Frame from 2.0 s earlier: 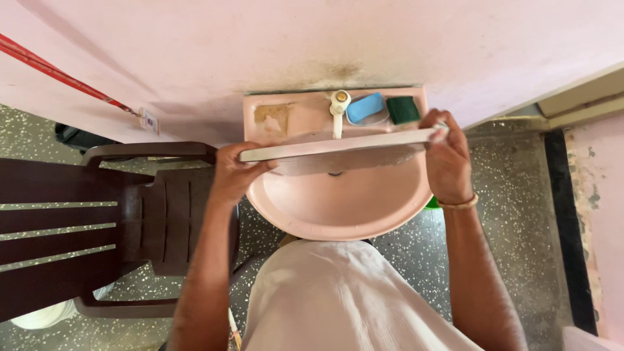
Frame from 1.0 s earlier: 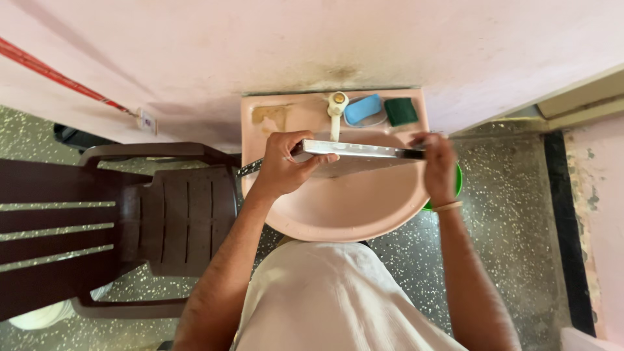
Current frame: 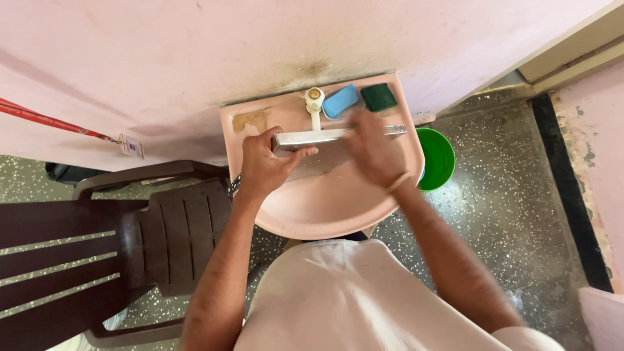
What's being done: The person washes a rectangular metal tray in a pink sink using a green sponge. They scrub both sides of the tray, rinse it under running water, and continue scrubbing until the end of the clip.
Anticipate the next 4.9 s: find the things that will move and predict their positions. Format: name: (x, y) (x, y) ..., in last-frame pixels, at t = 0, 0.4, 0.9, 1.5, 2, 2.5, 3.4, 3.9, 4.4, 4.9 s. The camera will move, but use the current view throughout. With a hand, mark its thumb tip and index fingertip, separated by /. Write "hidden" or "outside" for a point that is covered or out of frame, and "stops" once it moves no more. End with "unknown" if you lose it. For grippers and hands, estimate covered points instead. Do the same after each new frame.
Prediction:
rectangular metal tray: (336, 148) (360, 138) (337, 147) (336, 142) (350, 140) (339, 151) (346, 136) (327, 140) (342, 152) (361, 138)
small green sponge: hidden hidden hidden hidden (274, 130) (276, 130) (280, 130) (420, 97) (362, 108) (303, 120)
left hand: (313, 150)/(285, 152) (306, 147)/(291, 146) (315, 145)/(294, 144) (317, 142)/(298, 142) (309, 144)/(301, 138) (316, 146)/(297, 148) (301, 143)/(299, 135) (274, 169)/(263, 169) (316, 143)/(295, 150) (307, 143)/(304, 133)
right hand: (345, 138)/(348, 126) (300, 146)/(308, 129) (388, 115)/(388, 118) (347, 128)/(348, 114) (274, 150)/(280, 143) (363, 132)/(370, 129) (285, 144)/(291, 126) (404, 74)/(416, 72) (424, 113)/(412, 126) (294, 121)/(301, 114)

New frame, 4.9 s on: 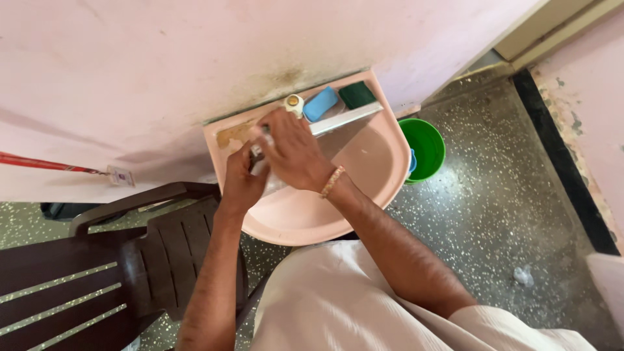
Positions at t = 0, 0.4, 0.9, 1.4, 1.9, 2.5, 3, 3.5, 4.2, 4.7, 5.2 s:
rectangular metal tray: (327, 138) (306, 153) (312, 135) (287, 156) (290, 138) (283, 156) (278, 152) (269, 149) (269, 140) (261, 147) (260, 143)
small green sponge: (263, 131) (252, 136) (238, 142) (303, 98) hidden hidden hidden hidden hidden (321, 135) (318, 129)
left hand: (274, 152)/(270, 142) (282, 160)/(276, 154) (267, 157)/(259, 160) (282, 141)/(269, 160) (215, 138)/(224, 164) (217, 148)/(226, 170) (205, 148)/(214, 175) (190, 152)/(205, 174) (177, 142)/(194, 157) (181, 151)/(190, 177) (175, 149)/(189, 169)
right hand: (255, 133)/(261, 125) (330, 122)/(337, 102) (236, 156)/(242, 135) (296, 115)/(314, 74) (279, 169)/(275, 128) (263, 137)/(274, 97) (254, 144)/(259, 102) (255, 170)/(240, 130) (296, 173)/(295, 133) (312, 160)/(320, 125) (317, 165)/(322, 132)

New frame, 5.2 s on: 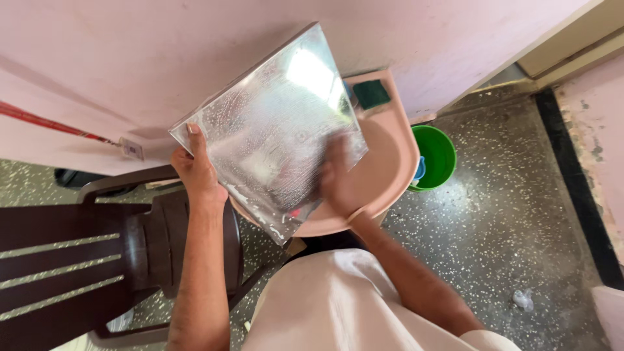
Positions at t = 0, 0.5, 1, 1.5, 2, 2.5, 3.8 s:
rectangular metal tray: (276, 135) (285, 133) (267, 145) (233, 156) (205, 173) (208, 172) (223, 171)
small green sponge: (336, 129) (334, 123) (332, 116) (344, 159) hidden hidden (304, 157)
left hand: (194, 127)/(204, 149) (193, 127)/(205, 146) (192, 137)/(202, 159) (142, 164)/(160, 167) (117, 199)/(142, 211) (125, 190)/(147, 201) (152, 195)/(164, 211)
right hand: (329, 165)/(340, 133) (260, 140)/(242, 113) (337, 124)/(333, 109) (343, 140)/(338, 145) (302, 110)/(312, 95) (307, 115)/(311, 100) (298, 164)/(291, 158)

